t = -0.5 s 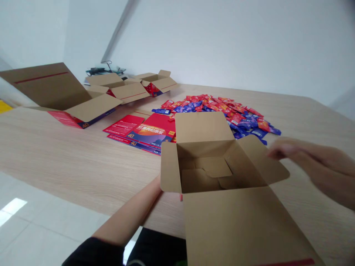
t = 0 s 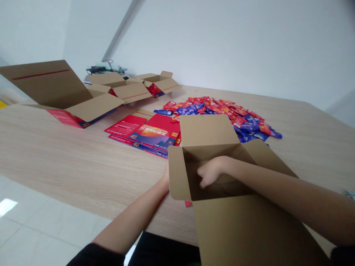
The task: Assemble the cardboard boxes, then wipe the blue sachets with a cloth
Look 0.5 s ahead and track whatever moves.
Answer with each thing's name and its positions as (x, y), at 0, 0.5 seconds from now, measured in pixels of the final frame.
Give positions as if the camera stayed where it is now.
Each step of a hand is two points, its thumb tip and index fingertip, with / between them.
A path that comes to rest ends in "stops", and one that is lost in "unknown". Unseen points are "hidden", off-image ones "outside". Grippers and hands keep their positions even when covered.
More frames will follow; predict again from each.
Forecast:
right hand: (203, 190)/(209, 187) (208, 184)/(205, 184)

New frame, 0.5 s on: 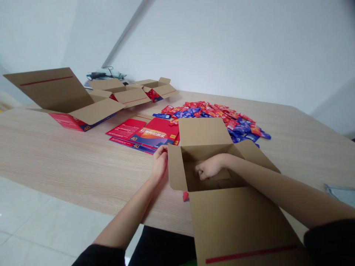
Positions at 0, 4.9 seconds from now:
red and blue cardboard box: (216, 176) (294, 113)
red and blue cardboard box: (145, 132) (141, 138)
left hand: (168, 148)/(169, 150) (98, 130)/(97, 124)
right hand: (203, 180)/(201, 180) (182, 166)/(182, 152)

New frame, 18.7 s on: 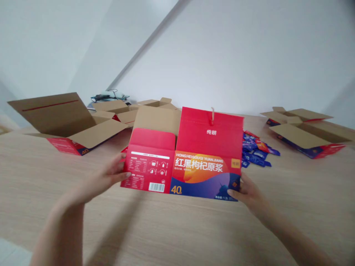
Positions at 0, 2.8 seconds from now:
red and blue cardboard box: (183, 159) (228, 188)
left hand: (134, 172)/(138, 161) (211, 172)/(207, 183)
right hand: (227, 189)/(225, 172) (336, 211)/(299, 185)

